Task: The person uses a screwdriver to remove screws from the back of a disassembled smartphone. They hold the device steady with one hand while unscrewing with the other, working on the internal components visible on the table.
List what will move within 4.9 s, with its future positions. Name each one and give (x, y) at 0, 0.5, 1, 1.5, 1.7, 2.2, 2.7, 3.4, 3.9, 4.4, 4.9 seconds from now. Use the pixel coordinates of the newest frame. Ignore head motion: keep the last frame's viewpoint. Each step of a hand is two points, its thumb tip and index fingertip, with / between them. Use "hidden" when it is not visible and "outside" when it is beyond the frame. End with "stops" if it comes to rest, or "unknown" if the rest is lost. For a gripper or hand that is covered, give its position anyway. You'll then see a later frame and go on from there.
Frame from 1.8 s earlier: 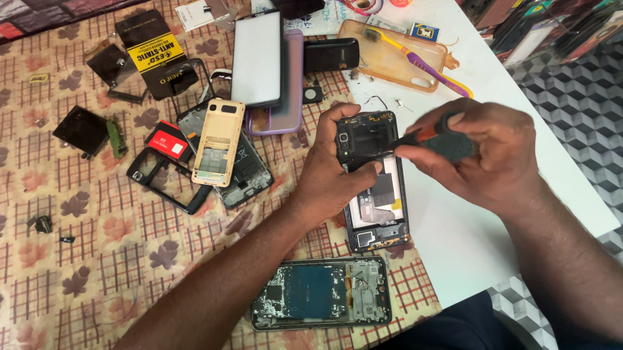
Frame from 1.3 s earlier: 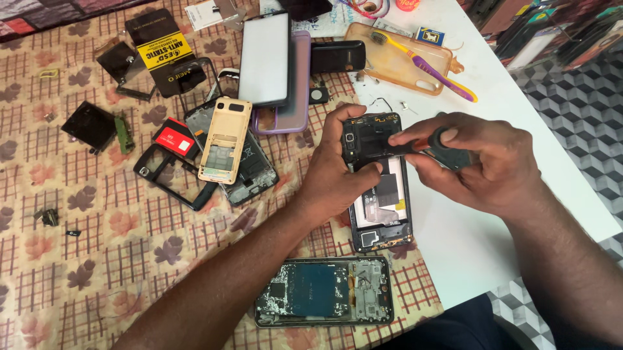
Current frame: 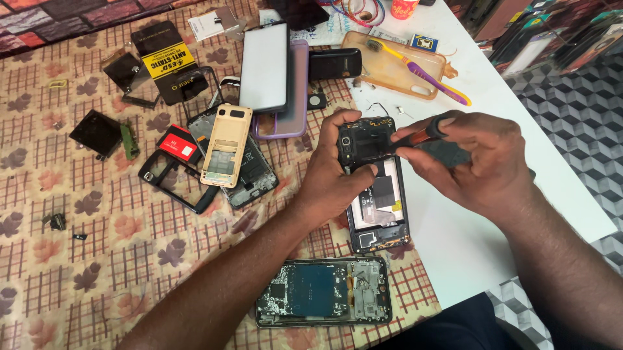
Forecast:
orange and black screwdriver: (417, 138) (424, 143) (417, 146) (421, 142) (419, 145) (421, 139) (429, 140) (446, 133) (566, 137) (527, 151) (519, 150)
right hand: (405, 157)/(443, 122) (424, 165)/(448, 124) (411, 162)/(451, 138) (414, 165)/(447, 130) (416, 166)/(445, 134) (415, 162)/(450, 126) (424, 160)/(465, 132) (434, 149)/(491, 125) (551, 147)/outside (523, 161)/(580, 141) (518, 161)/(571, 142)

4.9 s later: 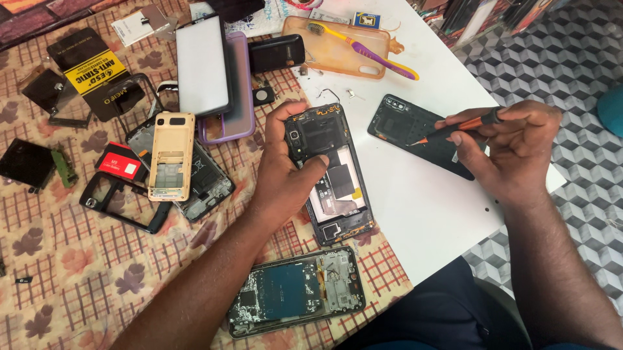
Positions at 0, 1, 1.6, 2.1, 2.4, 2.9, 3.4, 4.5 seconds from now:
right hand: (461, 136)/(502, 113) (459, 135)/(498, 113) (462, 134)/(502, 111) (457, 137)/(496, 112) (457, 137)/(496, 115) (459, 136)/(499, 114) (457, 138)/(493, 115) (467, 121)/(509, 95)

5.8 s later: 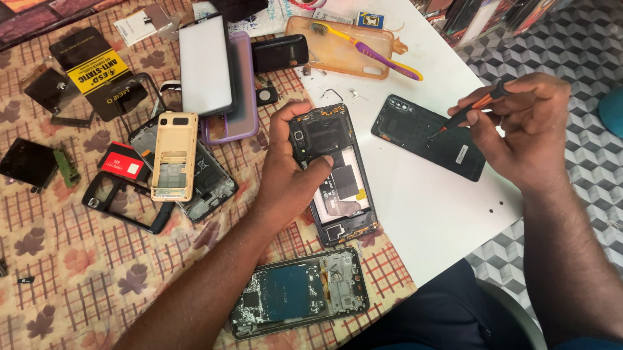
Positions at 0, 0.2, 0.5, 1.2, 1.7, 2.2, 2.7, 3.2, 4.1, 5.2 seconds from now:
orange and black screwdriver: (472, 109) (472, 109) (476, 109) (477, 107) (436, 98) (384, 110) (394, 109) (394, 112) (397, 111) (402, 112)
right hand: (476, 113)/(511, 84) (477, 115)/(512, 87) (478, 112)/(514, 85) (478, 112)/(528, 84) (440, 107)/(487, 68) (391, 119)/(421, 85) (400, 116)/(434, 86) (399, 120)/(433, 87) (402, 118)/(435, 87) (405, 119)/(442, 90)

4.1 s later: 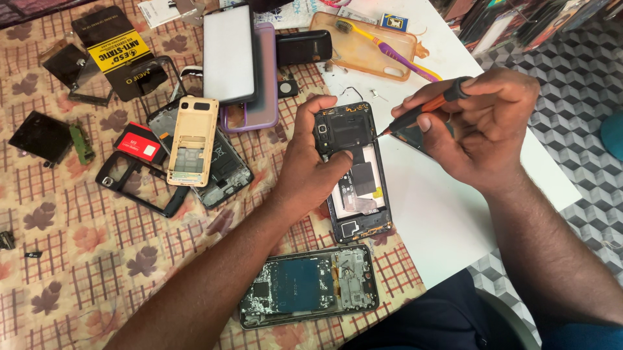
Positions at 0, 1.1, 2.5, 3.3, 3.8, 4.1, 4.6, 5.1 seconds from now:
orange and black screwdriver: (423, 109) (430, 110) (425, 133) (425, 132) (424, 135) (419, 146) (420, 143) (415, 142)
left hand: (345, 156)/(332, 100) (346, 155)/(332, 102) (345, 155)/(331, 102) (346, 155)/(332, 101) (347, 155)/(333, 103) (354, 146)/(334, 104) stops
right hand: (427, 117)/(468, 86) (431, 118)/(475, 89) (421, 147)/(465, 121) (417, 149)/(470, 124) (407, 145)/(467, 120) (401, 152)/(455, 134) (411, 154)/(452, 133) (411, 154)/(449, 129)

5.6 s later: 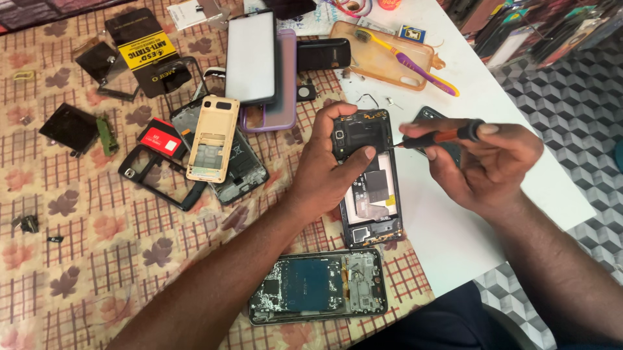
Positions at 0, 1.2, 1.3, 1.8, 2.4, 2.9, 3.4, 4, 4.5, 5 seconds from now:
left hand: (371, 151)/(355, 112) (368, 156)/(353, 112) (367, 155)/(352, 111) (366, 155)/(352, 113) (367, 160)/(351, 114) stops
right hand: (427, 150)/(474, 130) (426, 155)/(487, 131) (419, 163)/(477, 138) (423, 162)/(472, 142) (429, 156)/(474, 144) (426, 156)/(474, 139) (423, 156)/(478, 133) (428, 157)/(473, 140) (423, 158)/(472, 137) (421, 159)/(470, 139)

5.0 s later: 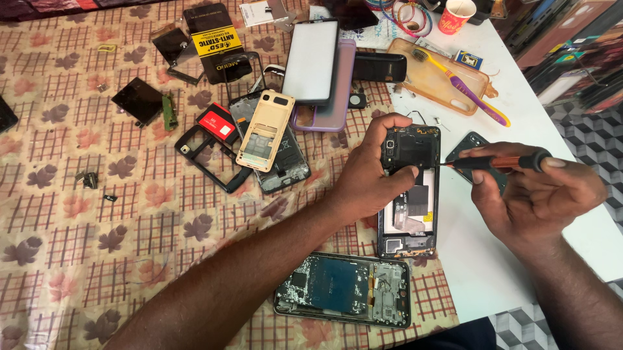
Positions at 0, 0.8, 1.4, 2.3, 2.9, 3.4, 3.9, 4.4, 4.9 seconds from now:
orange and black screwdriver: (497, 162) (496, 163) (497, 164) (498, 165) (499, 165) (500, 165) (501, 167) (501, 164) outside
right hand: (474, 177)/(536, 161) (473, 177)/(535, 162) (473, 175)/(543, 159) (475, 175)/(541, 163) (474, 178)/(542, 164) (477, 176)/(542, 161) (475, 176)/(543, 162) (477, 177)/(546, 164) (590, 155)/outside

